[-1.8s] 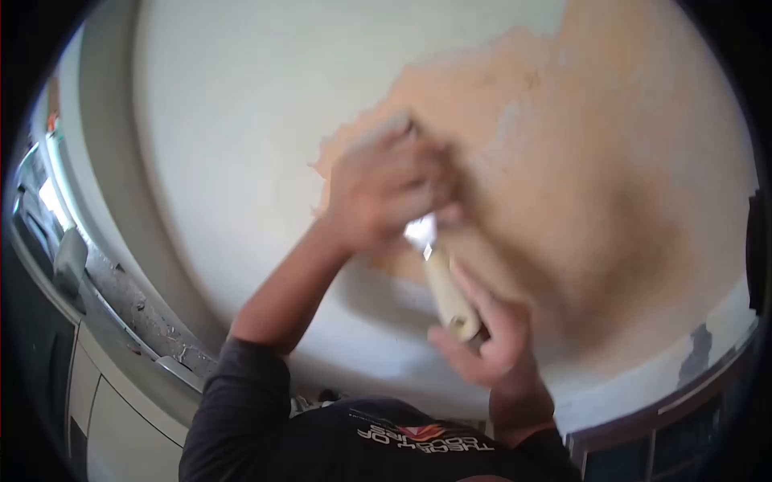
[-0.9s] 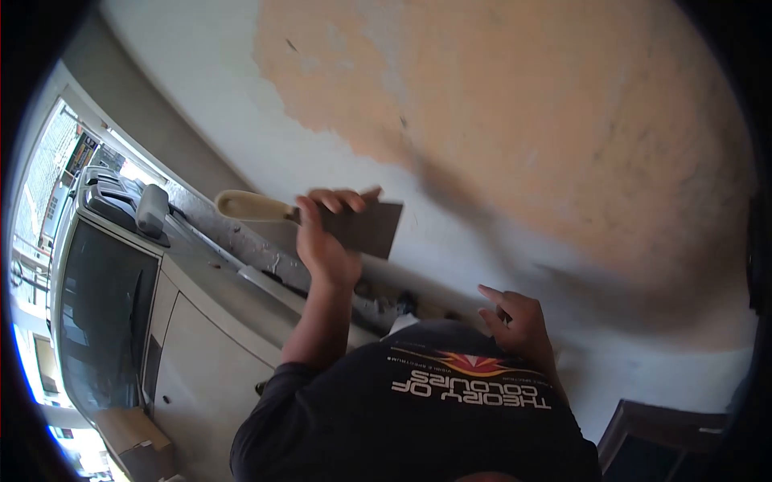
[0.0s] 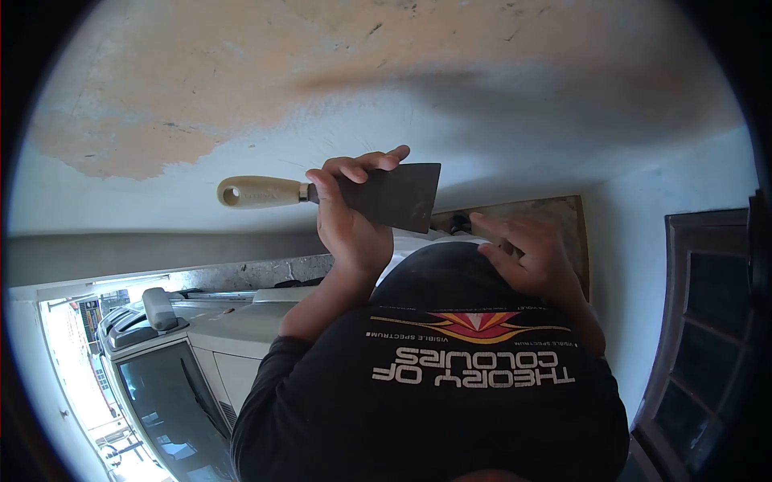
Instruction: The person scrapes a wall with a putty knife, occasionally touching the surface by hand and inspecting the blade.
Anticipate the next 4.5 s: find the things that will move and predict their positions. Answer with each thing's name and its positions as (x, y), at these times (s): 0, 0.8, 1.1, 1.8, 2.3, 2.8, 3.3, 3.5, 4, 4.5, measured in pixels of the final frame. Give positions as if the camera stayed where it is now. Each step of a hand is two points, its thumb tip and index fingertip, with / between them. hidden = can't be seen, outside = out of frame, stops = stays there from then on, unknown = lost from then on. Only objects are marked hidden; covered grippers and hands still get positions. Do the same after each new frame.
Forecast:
putty knife with cream handle: (330, 193) (360, 192) (369, 201) (419, 226) (425, 223) (429, 223) (414, 215) stops
left hand: (302, 177)/(356, 175) (341, 171)/(394, 179) (344, 181)/(402, 183) (458, 206)/(455, 232) (451, 205)/(468, 216) (457, 213)/(465, 233) (436, 202)/(459, 212) (434, 201)/(455, 212) (448, 208)/(453, 231) (445, 205)/(455, 221)
right hand: (487, 246)/(478, 212) (459, 277)/(459, 251) (452, 254)/(468, 238) (479, 218)/(483, 223) (511, 217)/(513, 195) (501, 215)/(506, 225) (509, 224)/(499, 215) (481, 275)/(485, 258) (505, 211)/(491, 230) (503, 222)/(492, 211)

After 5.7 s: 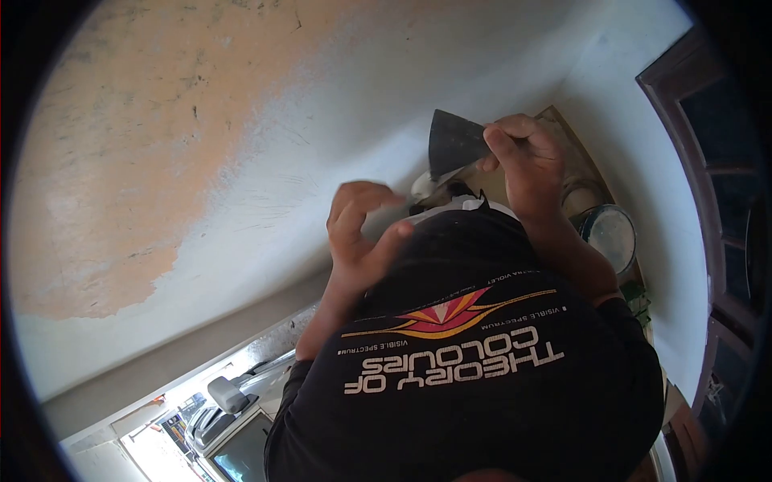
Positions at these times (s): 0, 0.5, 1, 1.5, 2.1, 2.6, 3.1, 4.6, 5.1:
putty knife with cream handle: (444, 163) (408, 201) (415, 214) (419, 214) (416, 209) (423, 212) (425, 214) (410, 216) (402, 208)
left hand: (416, 233)/(399, 206) (409, 218)/(403, 194) (413, 230)/(407, 203) (417, 227)/(411, 201) (415, 221)/(410, 194) (422, 225)/(419, 197) (422, 229)/(419, 202) (409, 232)/(406, 209) (395, 227)/(396, 197)
right hand: (485, 131)/(485, 134) (471, 149)/(463, 146) (471, 140)/(468, 159) (474, 146)/(476, 146) (484, 163)/(474, 153) (497, 152)/(499, 153) (483, 144)/(485, 139) (462, 193)/(445, 165) (465, 179)/(465, 183)

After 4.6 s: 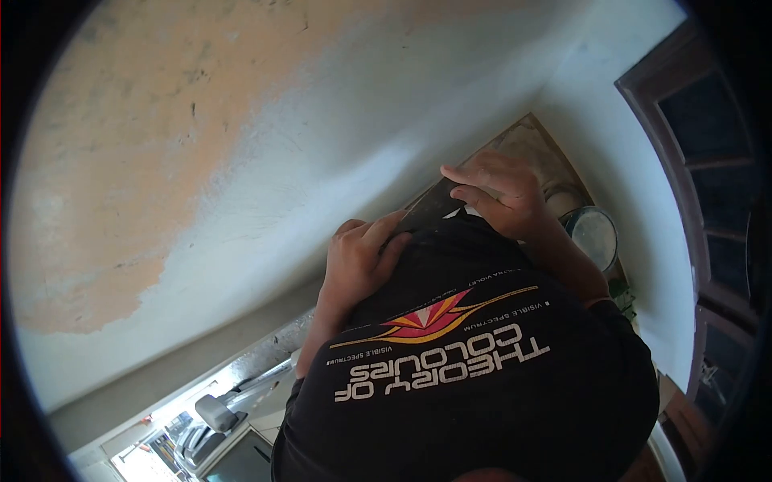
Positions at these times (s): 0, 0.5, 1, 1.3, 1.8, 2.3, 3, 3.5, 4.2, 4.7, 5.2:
putty knife with cream handle: (405, 222) (397, 214) (391, 213) (392, 217) (399, 204) (399, 203) (393, 206) (404, 208) (444, 193) (449, 205) (414, 175)
left hand: (403, 238)/(400, 215) (388, 234)/(390, 204) (382, 232)/(383, 198) (386, 231)/(387, 196) (393, 220)/(392, 187) (395, 218)/(393, 187) (391, 223)/(390, 189) (400, 225)/(398, 191) (428, 221)/(415, 199) (438, 227)/(422, 211) (399, 204)/(401, 192)
right hand: (456, 198)/(440, 170) (460, 183)/(460, 187) (457, 186)/(468, 192) (452, 184)/(471, 198) (471, 179)/(477, 178) (457, 184)/(465, 173) (465, 174)/(466, 168) (482, 161)/(482, 170) (496, 155)/(500, 154) (512, 141)/(504, 159) (468, 194)/(462, 165)

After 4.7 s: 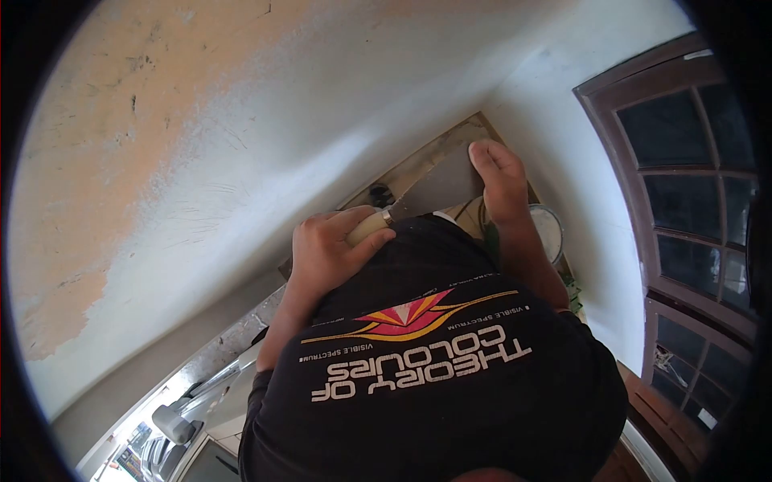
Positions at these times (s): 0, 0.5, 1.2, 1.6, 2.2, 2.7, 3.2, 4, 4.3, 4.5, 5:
putty knife with cream handle: (401, 208) (366, 178) (188, 194) hidden (43, 227) hidden hidden hidden hidden hidden hidden
left hand: (388, 232)/(372, 214) (349, 208)/(350, 195) (248, 253)/(253, 239) (179, 275)/(182, 276) (92, 340)/(79, 342) unknown
right hand: (470, 145)/(459, 162) (418, 195)/(412, 165) (191, 213)/(196, 212) (52, 175)/(70, 106) (64, 215)/(26, 230) unknown

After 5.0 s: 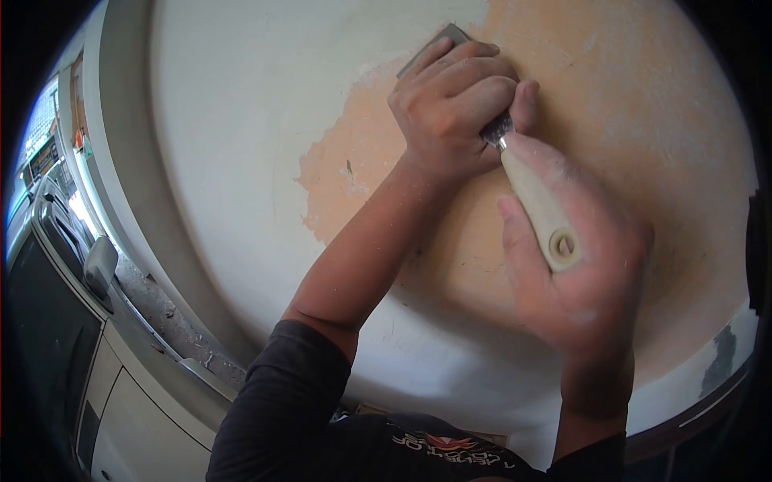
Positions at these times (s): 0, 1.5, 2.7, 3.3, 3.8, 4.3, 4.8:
putty knife with cream handle: (497, 130) (498, 128) (474, 139) (468, 148) (463, 152) stops
left hand: (529, 80)/(502, 97) (526, 77)/(500, 97) (503, 92)/(480, 113) (497, 101)/(475, 119) (492, 97)/(473, 117) stops
right hand: (530, 207)/(521, 151) (531, 205)/(526, 150) (502, 213)/(497, 158) (495, 222)/(491, 168) (490, 230)/(486, 178) (484, 225)/(483, 173) (484, 232)/(481, 179)

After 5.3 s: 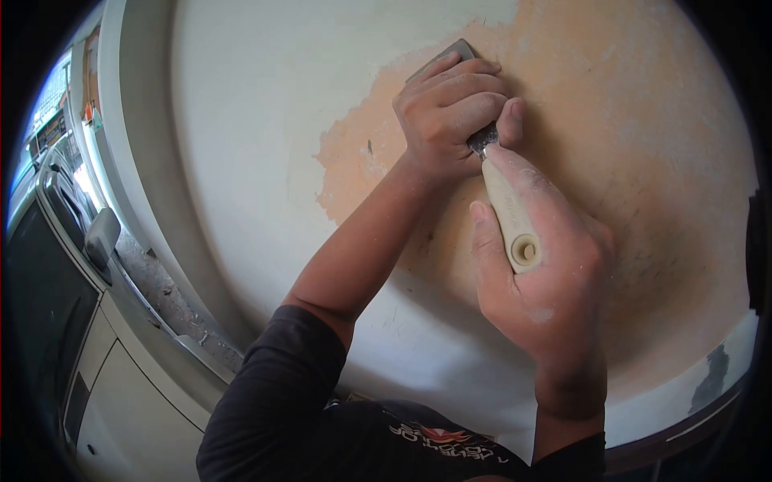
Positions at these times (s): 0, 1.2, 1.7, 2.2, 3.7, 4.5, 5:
putty knife with cream handle: (482, 141) (473, 132) (457, 132) (449, 144) (451, 144) (451, 143) (457, 142)
left hand: (516, 96)/(495, 112) (507, 95)/(489, 107) (491, 95)/(475, 106) (481, 104)/(464, 117) (483, 98)/(465, 111) (487, 104)/(469, 116) (488, 96)/(470, 109)
right hand: (496, 214)/(500, 163) (486, 205)/(492, 153) (471, 211)/(474, 157) (451, 219)/(456, 163) (451, 223)/(454, 163) (449, 220)/(453, 161) (461, 216)/(460, 158)

